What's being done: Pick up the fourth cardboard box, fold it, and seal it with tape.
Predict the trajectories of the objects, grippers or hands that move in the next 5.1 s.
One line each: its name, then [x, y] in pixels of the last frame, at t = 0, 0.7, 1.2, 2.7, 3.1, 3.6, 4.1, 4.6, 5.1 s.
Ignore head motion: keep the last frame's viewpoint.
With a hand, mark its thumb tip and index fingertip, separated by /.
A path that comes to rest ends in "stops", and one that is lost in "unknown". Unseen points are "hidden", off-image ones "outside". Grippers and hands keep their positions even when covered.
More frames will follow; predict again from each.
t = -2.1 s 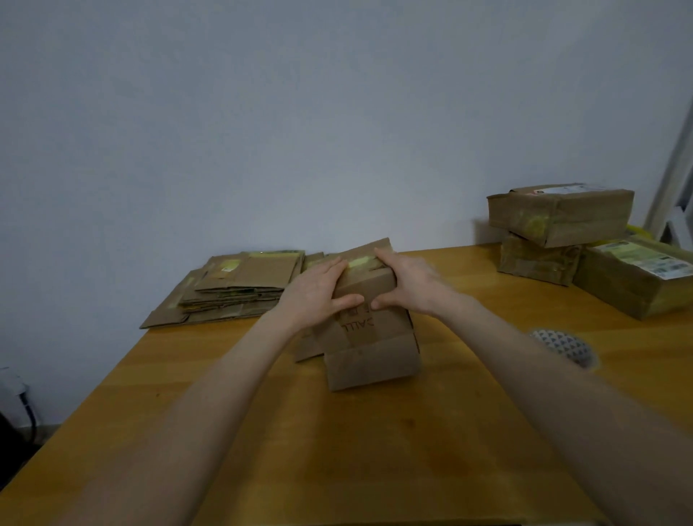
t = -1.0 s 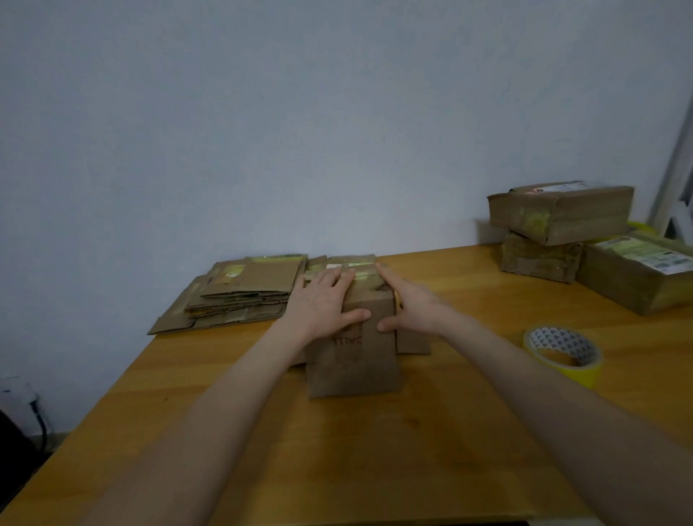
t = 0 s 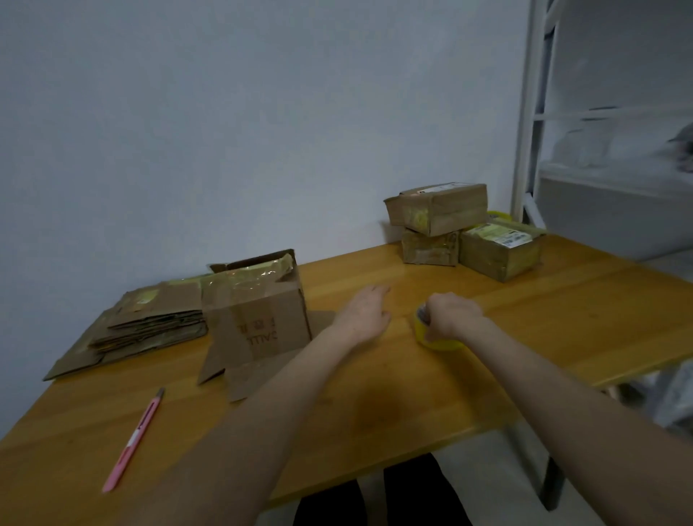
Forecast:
yellow tape roll: [439, 329] [303, 219] [255, 209] [237, 268] [234, 273] [233, 272] [245, 274] stops
left hand: [388, 311]/[387, 281] [278, 200]/[277, 203] [208, 211]/[201, 210] [212, 271]/[209, 284] [198, 279]/[198, 288] [177, 295]/[180, 303] [188, 307]/[191, 317] [215, 307]/[201, 297] [251, 321]/[243, 274]
right hand: [424, 333]/[433, 326] [313, 215]/[302, 212] [251, 203]/[255, 187] [232, 265]/[223, 247] [236, 272]/[236, 251] [237, 275]/[234, 252] [237, 266]/[236, 252] [234, 269]/[234, 247] [252, 271]/[254, 254]

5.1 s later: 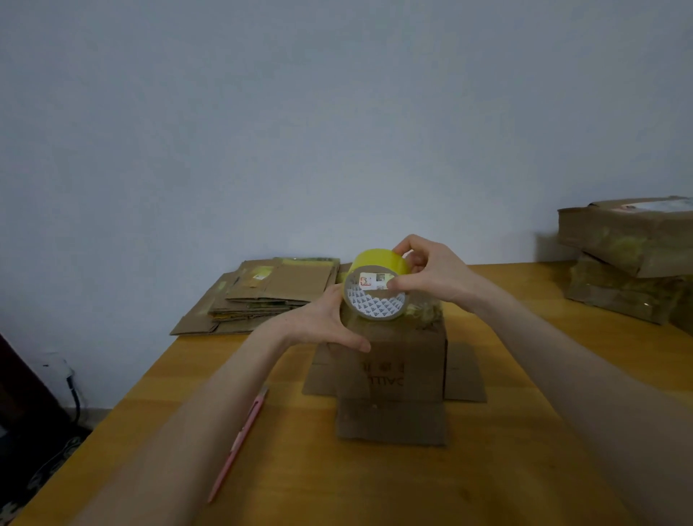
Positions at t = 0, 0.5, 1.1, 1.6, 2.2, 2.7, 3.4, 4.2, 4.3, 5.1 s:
cardboard box with red lettering: [390, 356] [391, 354] [395, 355] [401, 353] [410, 354] [403, 351] [401, 354] [395, 363] [400, 365] [398, 354]
yellow tape roll: [377, 285] [455, 280] [485, 298] [498, 348] [486, 353] [486, 354] [508, 353] [516, 392] stops
pink utility knife: [238, 445] [238, 445] [238, 445] [238, 445] [238, 445] [238, 445] [238, 445] [238, 445] [238, 445] [326, 355]
left hand: [374, 348]/[369, 283] [368, 346]/[360, 285] [370, 346]/[366, 288] [373, 319]/[354, 285] [442, 333]/[409, 292] [370, 310]/[346, 294] [454, 347]/[461, 302] [446, 354]/[458, 309] [448, 355]/[453, 309] [330, 346]/[327, 367]
right hand: [387, 288]/[392, 265] [440, 270]/[423, 248] [467, 286]/[464, 265] [471, 333]/[469, 315] [473, 340]/[477, 324] [472, 339]/[472, 324] [498, 353]/[497, 320] [496, 349]/[491, 338] [493, 349]/[489, 344] [496, 366]/[504, 353]

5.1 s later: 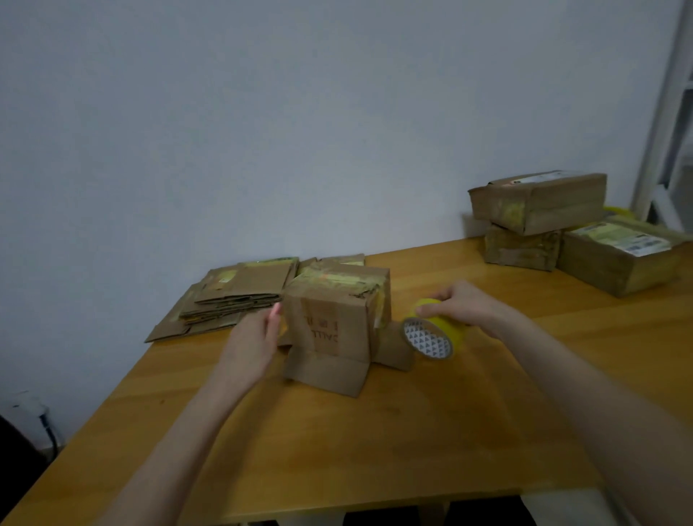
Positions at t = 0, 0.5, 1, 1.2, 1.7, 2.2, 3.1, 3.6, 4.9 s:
yellow tape roll: [432, 330] [435, 329] [433, 329] [434, 329] [432, 332] [433, 333] [436, 331] [438, 333] [445, 292]
pink utility knife: [274, 314] [398, 285] [393, 290] hidden hidden hidden [390, 294] [393, 297] [432, 411]
left hand: [279, 310]/[280, 329] [392, 293]/[392, 278] [375, 307]/[382, 282] [385, 301]/[384, 291] [384, 306]/[386, 292] [385, 303]/[384, 297] [380, 305]/[383, 284] [384, 300]/[382, 300] [433, 267]/[424, 262]
right hand: [412, 310]/[424, 304] [419, 303]/[427, 302] [417, 304]/[418, 298] [416, 304]/[419, 297] [412, 300]/[419, 301] [412, 298]/[414, 296] [416, 308]/[421, 295] [415, 301]/[418, 295] [446, 284]/[445, 265]

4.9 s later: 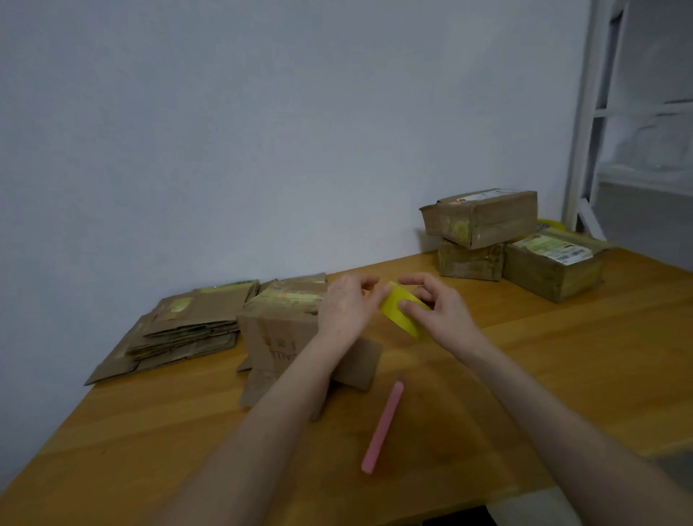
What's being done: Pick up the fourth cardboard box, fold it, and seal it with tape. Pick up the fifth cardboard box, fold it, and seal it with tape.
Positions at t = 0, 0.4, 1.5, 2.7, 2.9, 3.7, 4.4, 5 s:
cardboard box with red lettering: [295, 336] [295, 336] [289, 341] [295, 344] [288, 296] [345, 239] [406, 248] [407, 254]
yellow tape roll: [402, 308] [439, 310] [521, 340] stops
left hand: [387, 286]/[379, 281] [424, 288]/[422, 291] [280, 297]/[265, 314] [251, 308]/[266, 323] [244, 278]/[246, 277] [325, 249]/[307, 228] [378, 269]/[381, 246] [279, 298]/[271, 293]
right hand: [400, 302]/[397, 283] [437, 301]/[435, 284] [296, 304]/[335, 285] [338, 296]/[340, 303] [323, 252]/[324, 261] [385, 235]/[392, 222] [388, 271]/[388, 236] [318, 289]/[326, 280]

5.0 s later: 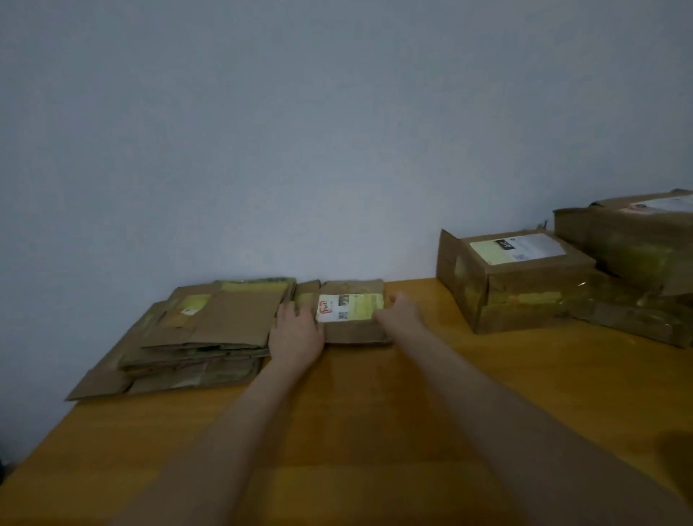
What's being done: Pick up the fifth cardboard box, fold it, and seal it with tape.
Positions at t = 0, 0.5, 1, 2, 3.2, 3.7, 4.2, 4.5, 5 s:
cardboard box with yellow-white label and red logo: [344, 311] [336, 288] [341, 376] [318, 490] [308, 492] [315, 525] [352, 517] [322, 480] outside
left hand: [320, 317]/[309, 306] [313, 303]/[313, 306] [322, 357]/[282, 310] [285, 406]/[238, 328] [236, 451]/[266, 471] [195, 434]/[199, 395] [350, 479]/[351, 366] [308, 438]/[312, 331] [319, 492]/[348, 378]
right hand: [375, 313]/[387, 298] [361, 288]/[370, 281] [368, 392]/[400, 338] [350, 391]/[384, 295] [336, 444]/[360, 365] [316, 457]/[343, 381] [349, 473]/[352, 388] [429, 382]/[437, 372] [416, 449]/[425, 411]

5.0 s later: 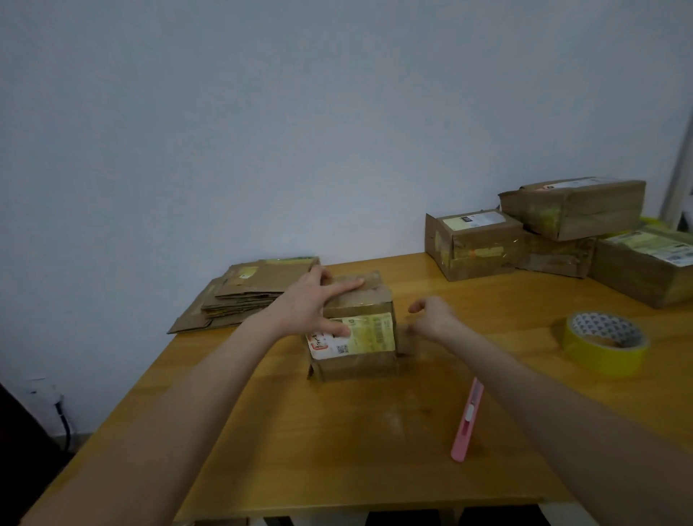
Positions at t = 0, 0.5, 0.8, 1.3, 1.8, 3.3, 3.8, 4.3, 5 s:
yellow tape roll: [605, 343] [605, 343] [605, 343] [605, 343] [605, 343] [570, 331] [410, 251] [351, 238] [354, 271]
cardboard box with yellow-white label and red logo: [352, 328] [358, 327] [346, 327] [352, 342] [353, 341] [351, 334] stops
left hand: [351, 329]/[364, 275] [354, 330]/[360, 275] [341, 327]/[344, 270] [352, 341]/[352, 288] [355, 339]/[349, 288] [520, 312]/[516, 276] [394, 234]/[391, 238] [301, 221]/[304, 233] [265, 279]/[269, 285]
right hand: [404, 324]/[410, 309] [352, 300]/[355, 271] [345, 307]/[350, 276] [354, 320]/[352, 290] [356, 322]/[359, 293] [580, 332]/[564, 323] [400, 241]/[398, 246] [345, 231]/[343, 204] [334, 265]/[341, 245]

